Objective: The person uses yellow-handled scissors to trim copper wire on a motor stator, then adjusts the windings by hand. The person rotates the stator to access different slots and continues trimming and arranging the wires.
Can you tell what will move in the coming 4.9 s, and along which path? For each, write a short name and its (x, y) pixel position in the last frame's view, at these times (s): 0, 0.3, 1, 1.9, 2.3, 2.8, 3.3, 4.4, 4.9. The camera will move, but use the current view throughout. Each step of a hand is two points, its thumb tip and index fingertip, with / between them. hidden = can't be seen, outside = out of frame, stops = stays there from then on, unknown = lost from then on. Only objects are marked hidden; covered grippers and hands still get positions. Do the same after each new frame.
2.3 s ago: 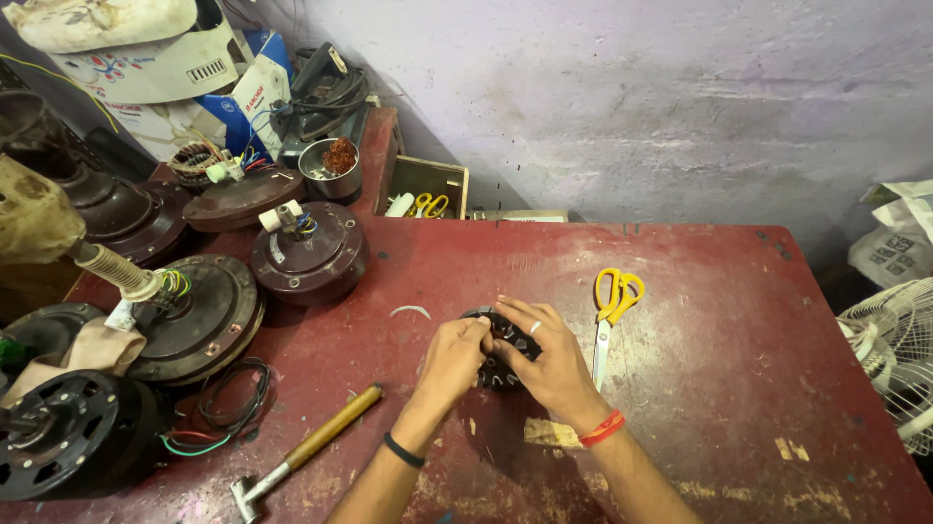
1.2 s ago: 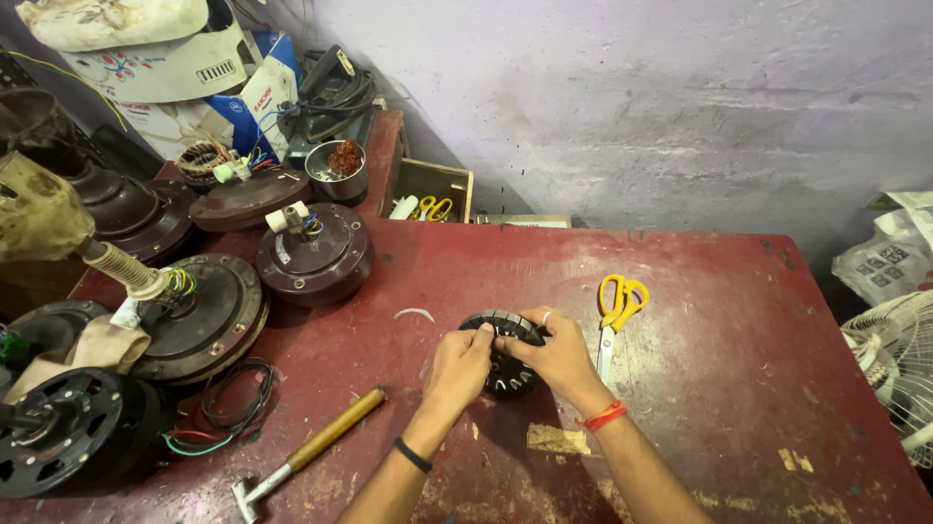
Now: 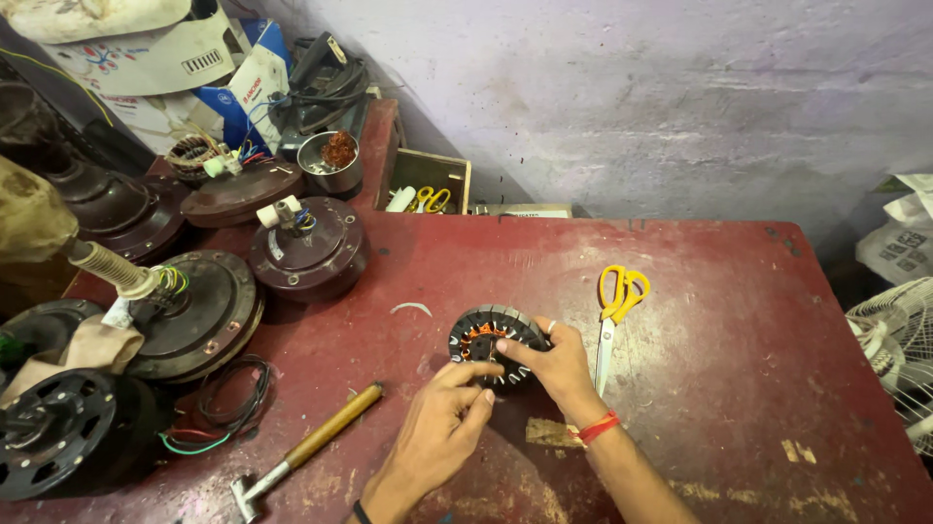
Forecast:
black motor stator with copper windings: (493, 346) (497, 346) (491, 352) (512, 355) (515, 356) (507, 353) (508, 352) (496, 348) (494, 348)
left hand: (487, 392)/(483, 400) (468, 378)/(468, 414) (489, 444)/(486, 459) (498, 336)/(492, 366) (495, 324)/(503, 340) (509, 320)/(508, 344) (502, 314)/(503, 333) (488, 341)/(472, 362) (461, 358)/(473, 342)
right hand: (502, 344)/(506, 339) (506, 346)/(506, 340) (492, 348)/(487, 329) (513, 358)/(512, 348) (545, 338)/(542, 337) (541, 346)/(540, 337) (517, 346)/(516, 313) (508, 348)/(510, 326) (496, 352)/(500, 326)

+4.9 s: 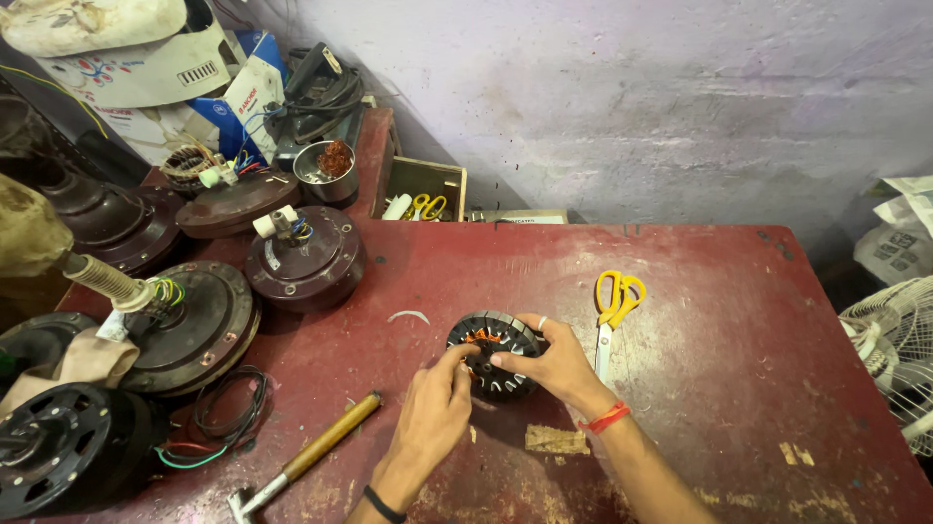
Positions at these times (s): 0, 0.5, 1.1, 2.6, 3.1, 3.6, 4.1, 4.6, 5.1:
thin copper wire strand: hidden hidden hidden (499, 424) (494, 422) (491, 440) (477, 471) (485, 379) (488, 378)
left hand: (460, 366)/(472, 350) (458, 397)/(467, 400) (472, 469)/(481, 479) (484, 319)/(492, 346) (495, 329)/(493, 361) (488, 348)/(485, 378) (491, 370)/(474, 401) (488, 396)/(480, 413) (456, 433)/(483, 407)
right hand: (495, 360)/(499, 333) (501, 352)/(503, 331) (498, 364)/(494, 337) (525, 329)/(527, 316) (528, 313)/(517, 312) (518, 312)/(506, 309) (520, 317)/(506, 312) (516, 321)/(505, 318) (514, 329)/(510, 311)

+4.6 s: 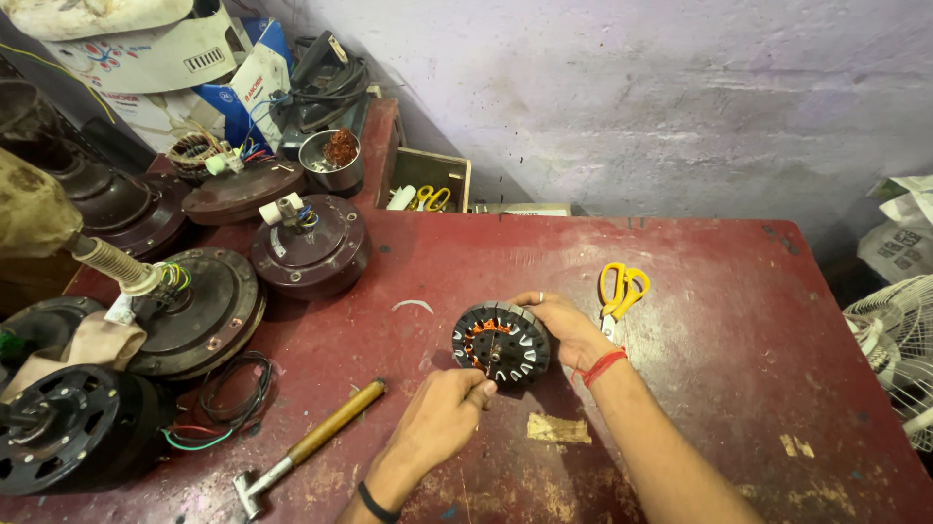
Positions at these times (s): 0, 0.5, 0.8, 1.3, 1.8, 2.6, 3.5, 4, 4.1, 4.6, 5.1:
left hand: (491, 381)/(483, 399) (459, 418)/(486, 393) (462, 419)/(489, 396) (483, 453)/(502, 464) (477, 319)/(493, 344) (508, 321)/(507, 354) (492, 401)/(496, 388) (467, 451)/(491, 435) (459, 455)/(491, 440) (483, 478)/(500, 471) (484, 341)/(505, 359)
right hand: (520, 310)/(508, 307) (518, 316)/(514, 299) (513, 335)/(513, 300) (502, 346)/(500, 327) (519, 339)/(518, 323) (541, 305)/(542, 291) (529, 318)/(516, 313) (534, 311)/(523, 302) (524, 324)/(522, 305) (520, 335)/(516, 309) (508, 348)/(506, 318)

